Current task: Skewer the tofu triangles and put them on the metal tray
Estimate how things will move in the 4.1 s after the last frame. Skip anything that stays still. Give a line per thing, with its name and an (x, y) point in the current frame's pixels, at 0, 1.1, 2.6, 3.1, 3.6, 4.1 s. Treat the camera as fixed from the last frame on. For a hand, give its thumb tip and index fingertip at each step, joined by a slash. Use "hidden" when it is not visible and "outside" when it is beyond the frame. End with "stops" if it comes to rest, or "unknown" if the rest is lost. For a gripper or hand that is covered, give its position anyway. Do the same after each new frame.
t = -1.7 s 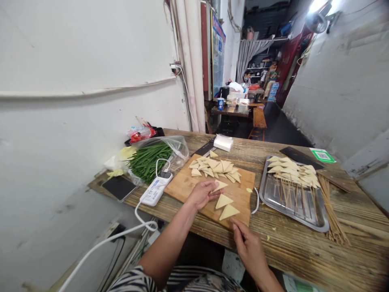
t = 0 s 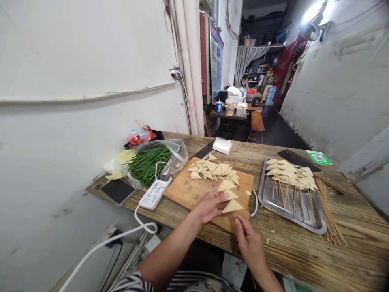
bamboo skewer with tofu triangles: (230, 197) (230, 196) (228, 200) (260, 193) (303, 173) (301, 178)
left hand: (228, 195)/(232, 195) (234, 203)/(237, 203) (226, 188)/(227, 189) unknown
right hand: (238, 222)/(233, 215) (237, 222)/(233, 215) (238, 224)/(231, 218) (274, 219)/(266, 211) (305, 183)/(308, 186) (332, 203)/(337, 206)

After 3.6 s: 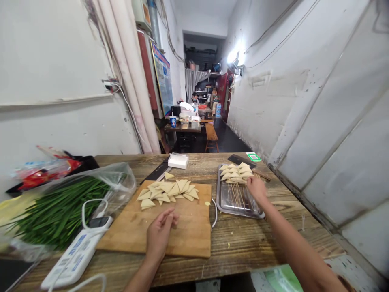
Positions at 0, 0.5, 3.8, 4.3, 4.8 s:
left hand: (174, 214)/(173, 209) (173, 216)/(174, 210) (174, 194)/(178, 190) (175, 206)/(177, 200) (169, 202)/(184, 205)
right hand: (246, 180)/(249, 181) (265, 189)/(267, 190) unknown

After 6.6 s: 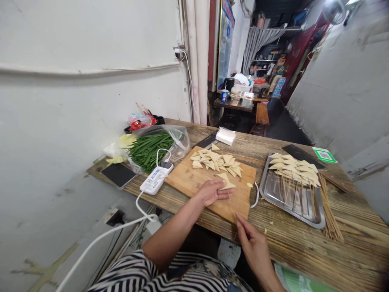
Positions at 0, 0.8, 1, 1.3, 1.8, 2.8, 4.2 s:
tofu triangle: (229, 185) (228, 187) (228, 187) (228, 188) (229, 189) (228, 189) (239, 208)
right hand: (238, 225)/(235, 215) (237, 223)/(233, 212) (236, 223)/(232, 212) (235, 222)/(232, 211) (235, 220)/(231, 210) (232, 209)/(228, 204) (242, 220)/(237, 215)

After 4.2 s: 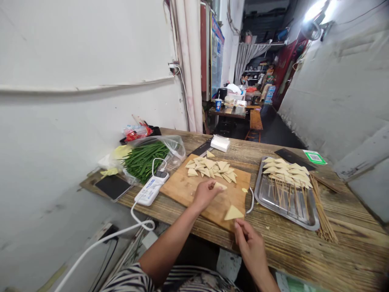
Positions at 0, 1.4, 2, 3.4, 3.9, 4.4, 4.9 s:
tofu triangle: (233, 213) (229, 217) (229, 215) (230, 205) (231, 205) (229, 210) (228, 209)
tofu triangle: (220, 186) (222, 194) (223, 195) (225, 192) (225, 191) (225, 194) (226, 198)
left hand: (223, 188)/(222, 185) (222, 189)/(221, 191) (224, 191)/(223, 194) (230, 198)/(232, 198) (230, 198)/(233, 199) (223, 189)/(227, 192) (226, 191)/(229, 194)

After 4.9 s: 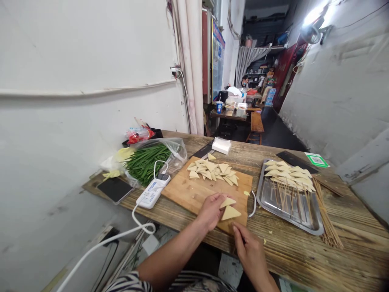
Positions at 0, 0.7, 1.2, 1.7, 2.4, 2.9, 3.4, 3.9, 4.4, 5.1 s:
bamboo skewer: (230, 213) (236, 210) (237, 211) (238, 208) (232, 214) (232, 214) (232, 215) (233, 213) (229, 212) (228, 211)
tofu triangle: (230, 213) (237, 212) (238, 213) (239, 211) (233, 218) (233, 218) (233, 218) (234, 217) (231, 216) (230, 215)
left hand: (228, 194)/(231, 198) (215, 171)/(214, 166) (212, 170)/(214, 168) unknown
right hand: (237, 230)/(231, 225) (241, 227)/(236, 223) (243, 228)/(236, 226) (244, 227)/(238, 223) (238, 235)/(233, 228) (239, 236)/(234, 229) (238, 236)/(234, 229) (240, 234)/(235, 229) (236, 232)/(231, 227) (235, 231)/(229, 226)

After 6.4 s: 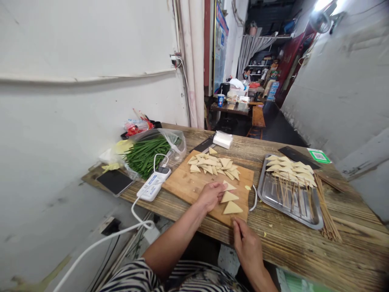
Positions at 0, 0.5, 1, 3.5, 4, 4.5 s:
bamboo skewer: (231, 204) (241, 201) (308, 173) hidden hidden hidden
tofu triangle: (232, 208) (243, 206) (308, 175) hidden hidden hidden
tofu triangle: (229, 197) (240, 194) (307, 168) hidden hidden hidden
tofu triangle: (229, 187) (237, 184) (305, 162) hidden hidden hidden
left hand: (229, 185)/(228, 186) (227, 185)/(230, 185) (227, 189)/(228, 186) (228, 188)/(229, 188) (213, 163)/(210, 161) (221, 181)/(221, 181)
right hand: (237, 224)/(233, 219) (250, 223)/(243, 217) (304, 179)/(307, 183) unknown

